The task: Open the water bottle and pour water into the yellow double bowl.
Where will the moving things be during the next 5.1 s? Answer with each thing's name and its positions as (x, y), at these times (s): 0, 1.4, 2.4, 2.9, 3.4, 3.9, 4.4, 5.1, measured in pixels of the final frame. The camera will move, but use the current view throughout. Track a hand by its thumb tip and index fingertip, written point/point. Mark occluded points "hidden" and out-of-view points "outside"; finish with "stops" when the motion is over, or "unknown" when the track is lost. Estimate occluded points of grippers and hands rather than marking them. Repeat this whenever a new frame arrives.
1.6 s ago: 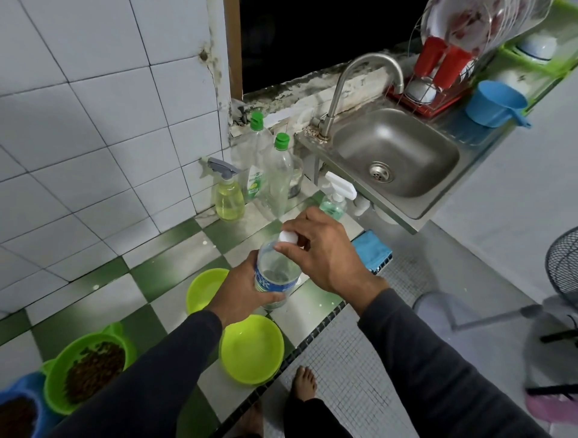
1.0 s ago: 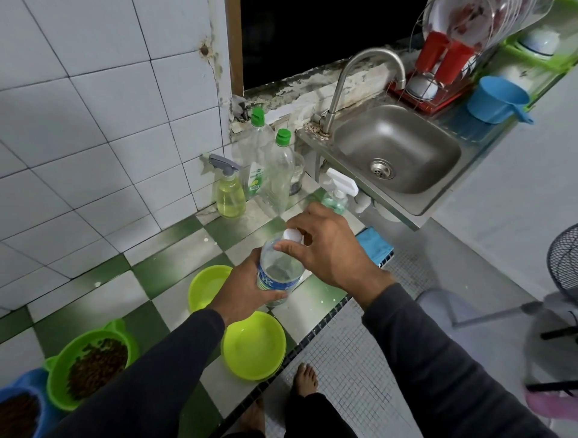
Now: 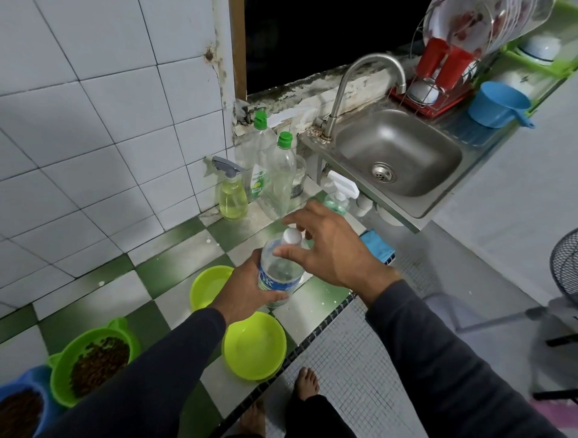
clear water bottle with blue label: (280, 270) (280, 270) (282, 269) (282, 267) (282, 267) (284, 267) (284, 267) (284, 259)
white bottle cap: (292, 236) (291, 236) (322, 270) (308, 299) (297, 322) hidden hidden hidden
left hand: (290, 296)/(278, 253) (291, 297)/(279, 254) (290, 297)/(279, 254) (290, 297)/(278, 252) (290, 298)/(278, 252) (290, 279)/(266, 225) (292, 258)/(285, 224) (287, 244)/(279, 212)
right hand: (276, 247)/(283, 225) (279, 241)/(284, 226) (316, 272)/(319, 263) (295, 326)/(297, 309) (294, 332)/(296, 312) (272, 308)/(290, 277) (267, 305)/(284, 271) (269, 295)/(288, 262)

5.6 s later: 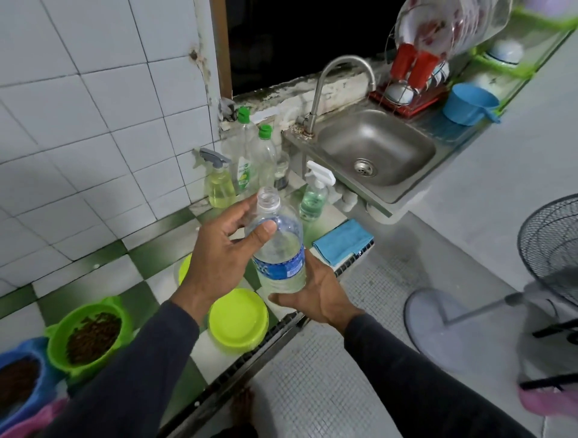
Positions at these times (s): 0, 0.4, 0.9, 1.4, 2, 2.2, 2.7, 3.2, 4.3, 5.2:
clear water bottle with blue label: (278, 253) (306, 322) (311, 372) (304, 376) (306, 372) (305, 372) (305, 374) (308, 376) stops
left hand: (273, 222)/(269, 195) (296, 298)/(277, 272) (284, 345)/(275, 333) (266, 348)/(269, 338) (261, 341)/(266, 338) (259, 340)/(265, 338) stops
right hand: (270, 297)/(288, 259) (304, 364)/(311, 312) (317, 416)/(320, 366) (319, 418)/(317, 370) (318, 415)/(320, 372) (319, 414)/(320, 374) (321, 414)/(319, 372) (321, 414)/(322, 373) (323, 414)/(329, 381) (323, 412)/(328, 381)

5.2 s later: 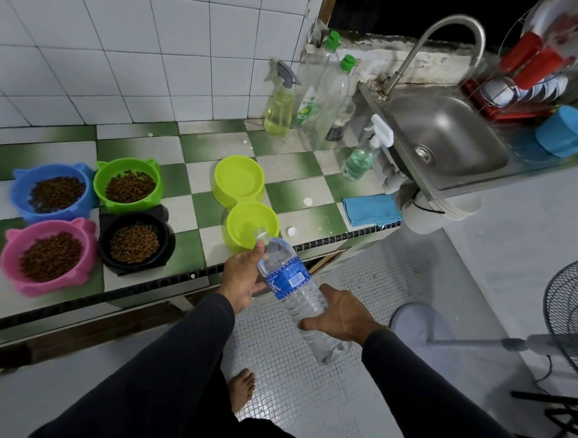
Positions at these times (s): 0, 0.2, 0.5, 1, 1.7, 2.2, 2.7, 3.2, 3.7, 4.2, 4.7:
clear water bottle with blue label: (296, 293) (297, 291) (297, 291) (296, 285) (286, 243) (284, 229) (285, 230) (285, 232) stops
left hand: (263, 242)/(269, 251) (263, 242)/(269, 251) (264, 242)/(270, 251) (263, 233)/(268, 244) (254, 192)/(261, 204) (252, 181)/(261, 195) (251, 182)/(259, 195) (250, 185)/(258, 197) stops
right hand: (297, 320)/(310, 304) (297, 320)/(309, 302) (296, 321)/(309, 303) (295, 319)/(307, 295) (282, 275)/(292, 252) (282, 261)/(296, 241) (286, 258)/(298, 241) (287, 258)/(300, 244) stops

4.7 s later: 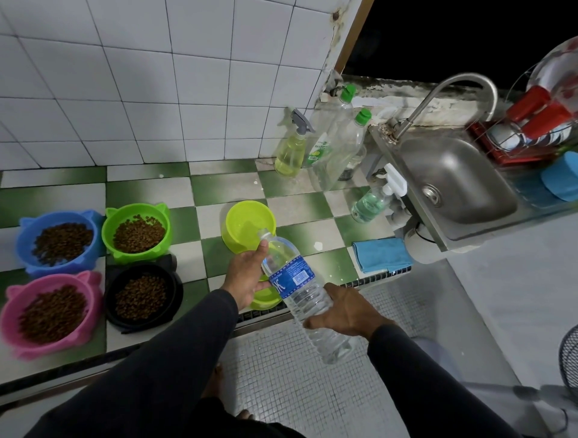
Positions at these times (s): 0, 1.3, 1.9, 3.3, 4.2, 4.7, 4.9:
clear water bottle with blue label: (302, 293) (297, 275) (309, 231) (326, 213) (325, 216) (322, 217) (319, 219)
white bottle cap: (304, 280) (304, 280) (304, 280) (304, 280) (349, 224) (350, 179) (347, 182)
left hand: (264, 242)/(271, 252) (272, 222)/(275, 236) (301, 185)/(292, 186) (334, 205)/(330, 176) (332, 212)/(329, 180) (330, 231)/(317, 187) (326, 230)/(317, 189)
right hand: (304, 322)/(315, 301) (299, 311)/(314, 287) (301, 270)/(322, 247) (301, 261)/(313, 249) (340, 230)/(350, 219) (346, 187)/(355, 180) (347, 188)/(344, 175)

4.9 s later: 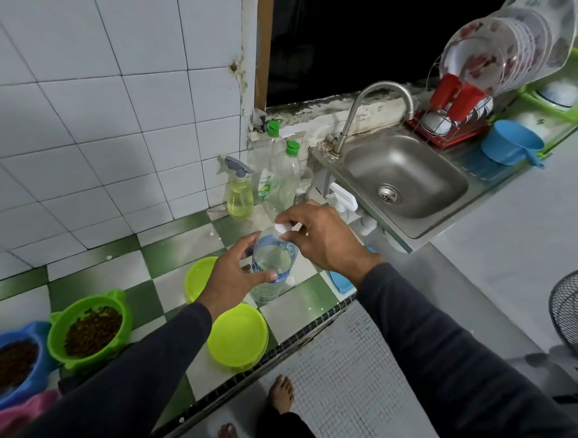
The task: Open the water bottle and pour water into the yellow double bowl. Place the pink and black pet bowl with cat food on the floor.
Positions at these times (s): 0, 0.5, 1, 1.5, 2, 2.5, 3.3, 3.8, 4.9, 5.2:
left hand: (279, 276)/(263, 234) (275, 277)/(264, 237) (275, 276)/(262, 234) (274, 277)/(263, 236) (273, 277)/(263, 236) (274, 277)/(263, 236) (275, 276)/(263, 235) (274, 275)/(259, 235) (195, 278)/(186, 248) (116, 324)/(107, 294)
right hand: (284, 232)/(278, 220) (268, 236)/(301, 230) (291, 231)/(270, 222) (268, 233)/(297, 224) (265, 238)/(280, 216) (266, 235)/(291, 222) (276, 235)/(281, 221) (274, 233)/(278, 221) (236, 264)/(242, 237) (199, 300)/(201, 268)

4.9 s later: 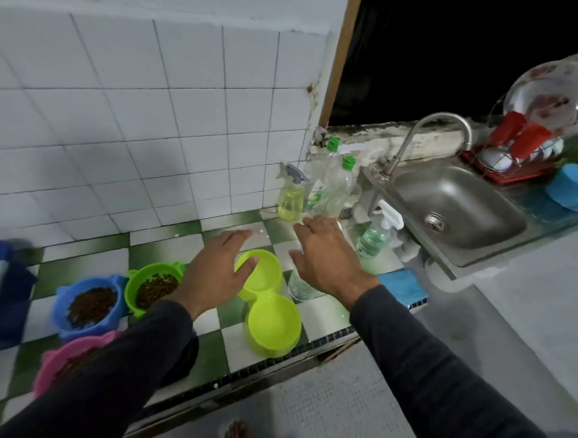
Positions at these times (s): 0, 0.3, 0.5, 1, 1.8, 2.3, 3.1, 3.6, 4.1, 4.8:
pink cat-ear pet bowl: (70, 363) (70, 363) (70, 363) (70, 363) (70, 363) (70, 363) (82, 375) (81, 374) (44, 331) outside
black cat-ear pet bowl: (181, 354) (181, 354) (181, 354) (181, 354) (181, 354) (181, 354) (166, 351) (162, 351) (149, 306) (73, 204)
left hand: (255, 255)/(250, 230) (195, 276)/(189, 254) (153, 312)/(147, 296) (52, 373)/(52, 349) (27, 395)/(31, 382) (41, 398)/(43, 392) (39, 394)/(47, 389) (40, 399)/(33, 379) outside outside
right hand: (290, 250)/(297, 229) (256, 273)/(260, 249) (231, 300)/(234, 273) (150, 354)/(157, 321) (140, 368)/(165, 337) (167, 371)/(188, 345) (173, 363)/(188, 345) (168, 361)/(179, 344) (157, 319)/(170, 298) (75, 208)/(98, 192)

